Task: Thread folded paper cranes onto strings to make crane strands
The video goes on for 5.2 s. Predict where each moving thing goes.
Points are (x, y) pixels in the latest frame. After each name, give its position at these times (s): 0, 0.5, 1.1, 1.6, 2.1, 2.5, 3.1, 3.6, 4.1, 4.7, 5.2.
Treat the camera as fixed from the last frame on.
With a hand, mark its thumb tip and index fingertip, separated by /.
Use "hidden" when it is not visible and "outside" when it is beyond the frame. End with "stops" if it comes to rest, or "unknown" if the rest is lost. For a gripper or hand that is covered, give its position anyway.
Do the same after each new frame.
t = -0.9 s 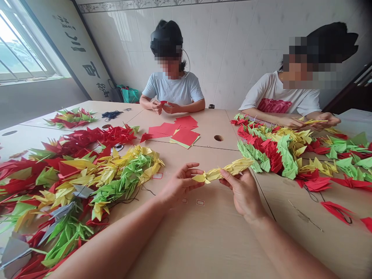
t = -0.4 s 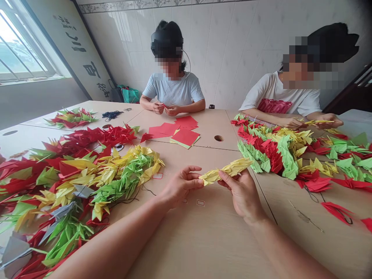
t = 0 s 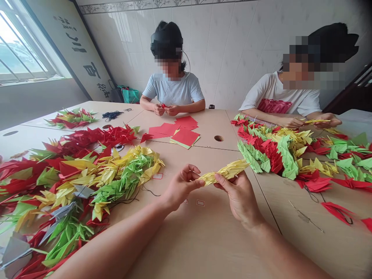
yellow paper crane strand: (223, 173) (218, 175) (206, 185) (205, 185) (204, 186) (204, 191) (202, 195) (201, 194) (197, 187) stops
left hand: (205, 180)/(200, 174) (211, 188)/(211, 175) (207, 200)/(211, 190) (209, 180)/(213, 197) (204, 176)/(209, 193) (205, 176)/(213, 195) (204, 177)/(210, 202) (205, 177)/(215, 196) (200, 173)/(206, 189) (199, 173)/(202, 192) (200, 173)/(210, 182)
right hand: (216, 174)/(223, 170) (213, 177)/(217, 171) (214, 174)/(210, 185) (214, 176)/(212, 190) (218, 174)/(213, 185) (216, 176)/(212, 184) (216, 178)/(204, 180) (213, 178)/(208, 188) (212, 192)/(210, 181) (204, 195)/(202, 185) (202, 199)/(199, 190)

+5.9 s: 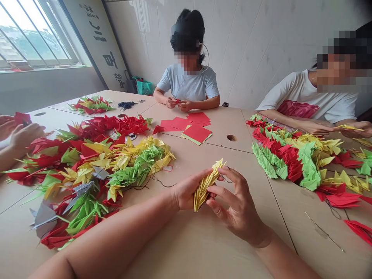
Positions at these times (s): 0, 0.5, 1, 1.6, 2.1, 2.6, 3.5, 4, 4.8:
yellow paper crane strand: (207, 184) (207, 183) (205, 181) (204, 178) (206, 176) (214, 181) (210, 186) (264, 148) (265, 151)
left hand: (212, 170)/(221, 180) (211, 169)/(214, 180) (210, 167)/(213, 180) (205, 162)/(214, 171) (205, 164)/(214, 167) (212, 173)/(221, 168) (207, 165)/(219, 169) (205, 161)/(211, 157) (209, 165)/(215, 162)
right hand: (210, 199)/(208, 190) (206, 206)/(203, 195) (201, 217)/(199, 204) (207, 199)/(211, 181) (207, 185)/(211, 172) (217, 178)/(209, 179) (214, 179)/(208, 187) (269, 144)/(261, 153) (268, 147)/(269, 143)

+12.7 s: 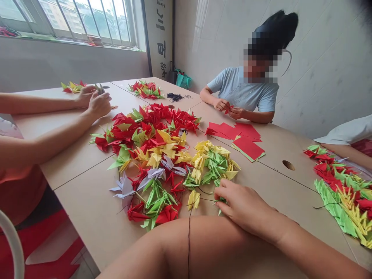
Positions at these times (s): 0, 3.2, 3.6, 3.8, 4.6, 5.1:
green paper crane strand: (218, 170) (301, 227) (301, 227) (301, 227) (265, 249) (299, 254)
right hand: (222, 201)/(222, 206) outside outside (348, 262)/(332, 228) (297, 227)/(289, 207) (327, 227)/(314, 210)

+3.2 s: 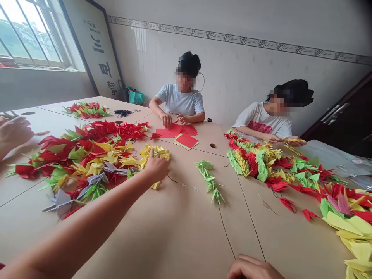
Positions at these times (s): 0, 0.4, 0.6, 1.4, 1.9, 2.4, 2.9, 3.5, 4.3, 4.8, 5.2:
green paper crane strand: (209, 181) (209, 181) (209, 181) (191, 203) (199, 193) stops
left hand: (171, 169)/(170, 164) (202, 179)/(200, 167) (203, 168)/(197, 163) (204, 181)/(209, 175) (210, 169)/(210, 168) (211, 174)/(208, 169) (214, 182)/(213, 168) (216, 183)/(216, 171) (216, 179)/(214, 169) stops
right hand: (227, 275)/outside (238, 239)/(227, 227) (220, 186)/(220, 174) (210, 182)/(205, 172) (213, 173)/(212, 167) (217, 170)/(215, 165) (216, 170)/(214, 172) (217, 169)/(215, 172) (217, 169)/(216, 172) (219, 168)/(218, 170) (221, 168)/(219, 169)

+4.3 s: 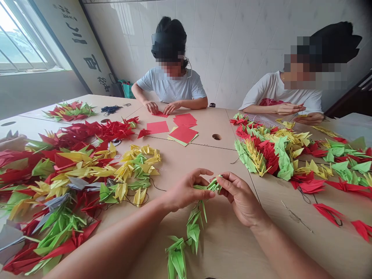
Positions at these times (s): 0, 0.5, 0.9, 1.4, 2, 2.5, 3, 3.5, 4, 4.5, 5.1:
green paper crane strand: (193, 225) (193, 224) (192, 221) (193, 221) (197, 207) (198, 209) (197, 211) (196, 210) (197, 216) (199, 210) (197, 213)
left hand: (216, 194)/(214, 175) (215, 192)/(212, 173) (215, 193)/(213, 173) (213, 192)/(212, 170) (206, 178)/(207, 177) (212, 186)/(212, 181) (215, 195)/(213, 177) (213, 184)/(211, 182) (212, 182)/(208, 182) (205, 180)/(205, 180) (209, 186)/(207, 180)
right hand: (218, 177)/(217, 180) (221, 176)/(221, 177) (224, 174)/(222, 176) (225, 173)/(224, 177) (234, 166)/(234, 168) (222, 175)/(222, 174) (222, 176)/(222, 174) (230, 170)/(228, 168) (217, 181)/(218, 180) (228, 173)/(231, 170) (212, 187)/(208, 185)

